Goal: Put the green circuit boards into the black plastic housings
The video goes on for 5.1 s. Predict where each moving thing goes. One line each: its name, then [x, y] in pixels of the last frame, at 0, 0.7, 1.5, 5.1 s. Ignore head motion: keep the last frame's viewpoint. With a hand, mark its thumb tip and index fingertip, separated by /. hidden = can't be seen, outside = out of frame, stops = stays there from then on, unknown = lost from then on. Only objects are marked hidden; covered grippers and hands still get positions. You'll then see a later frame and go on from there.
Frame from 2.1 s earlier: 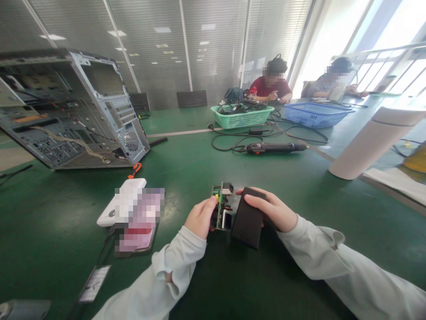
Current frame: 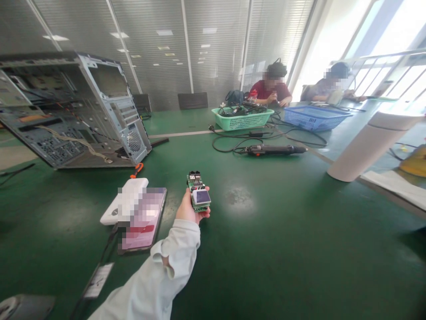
green circuit board with display: [198, 192] [210, 194] [232, 222] hidden
left hand: [190, 188]/[210, 187] [200, 191]/[216, 196] [214, 188]/[230, 206] [205, 187]/[219, 193]

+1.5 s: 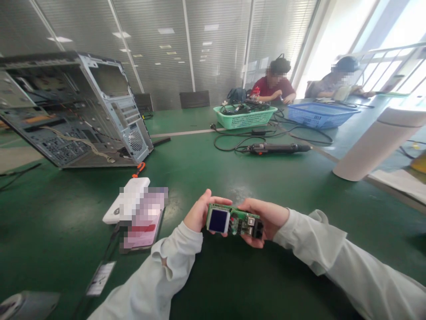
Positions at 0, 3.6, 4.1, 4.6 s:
left hand: [215, 187]/[232, 206] [206, 187]/[220, 192] [207, 187]/[221, 192] [211, 188]/[221, 192]

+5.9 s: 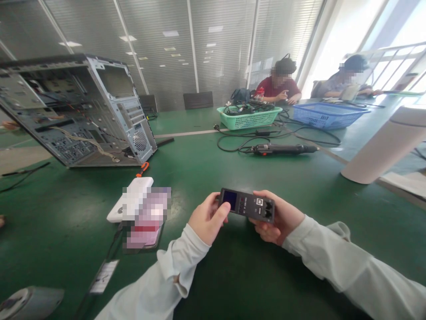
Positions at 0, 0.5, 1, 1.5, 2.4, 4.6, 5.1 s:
black plastic housing: [248, 205] [236, 192] [248, 200] [250, 203] [249, 216] [299, 203] hidden
green circuit board with display: [230, 198] [234, 195] [238, 191] [240, 195] [233, 214] [201, 191] [203, 192]
left hand: [229, 201]/[228, 201] [232, 205]/[219, 190] [232, 203]/[225, 195] [237, 206]/[227, 211] [236, 207]/[237, 211] [199, 191]/[212, 190] [199, 189]/[214, 190]
right hand: [250, 193]/[256, 214] [247, 190]/[245, 192] [249, 195]/[250, 189] [252, 192]/[252, 188] [243, 200]/[242, 193] [286, 214]/[300, 204] unknown

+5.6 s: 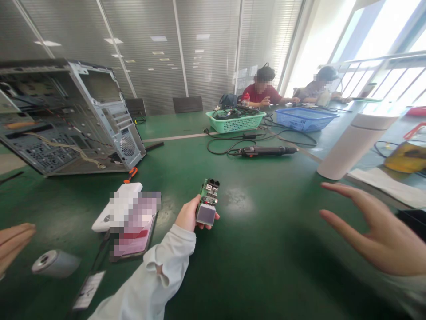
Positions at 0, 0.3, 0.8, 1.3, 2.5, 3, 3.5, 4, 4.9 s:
green circuit board with display: [208, 202] [218, 219] [226, 234] [235, 197] hidden hidden hidden hidden hidden
black plastic housing: hidden hidden hidden hidden hidden hidden hidden [217, 209] [225, 205]
left hand: [203, 193]/[215, 204] [220, 203]/[218, 214] [214, 197]/[221, 219] [198, 186]/[217, 205] [201, 187]/[216, 204] [201, 188]/[215, 203] [202, 190]/[212, 201] [200, 192]/[205, 190] [205, 193]/[207, 203]

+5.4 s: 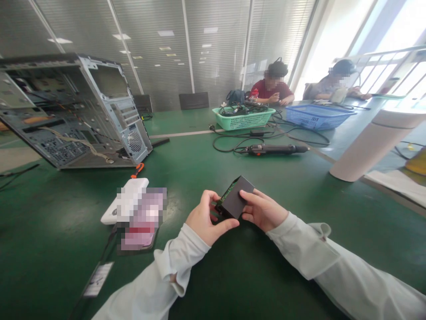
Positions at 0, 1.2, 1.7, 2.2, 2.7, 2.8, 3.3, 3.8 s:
black plastic housing: [236, 198] [236, 200] [237, 200] [237, 202] [237, 202] [237, 204] [237, 214] [237, 200]
green circuit board with display: [227, 193] [229, 189] [229, 191] [229, 193] [227, 194] [225, 197] [225, 207] [203, 191]
left hand: [236, 220]/[218, 202] [220, 200]/[225, 200] [222, 201]/[218, 209] [218, 198]/[215, 205] [220, 196]/[216, 204] [217, 195]/[215, 201] [223, 202]/[227, 215] [194, 185]/[212, 195]
right hand: [238, 191]/[238, 190] [236, 195]/[239, 187] [238, 193]/[240, 186] [236, 196]/[239, 190] [235, 195]/[240, 191] [235, 196]/[239, 190] [231, 203]/[233, 195] [243, 192]/[248, 187]

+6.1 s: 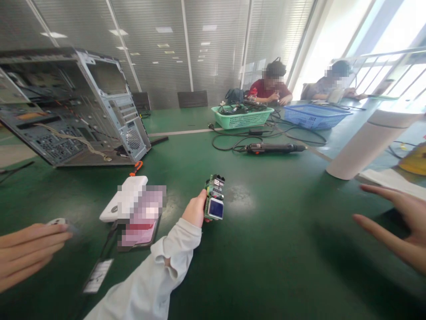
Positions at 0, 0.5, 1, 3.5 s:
green circuit board with display: hidden [231, 229] [230, 210] hidden

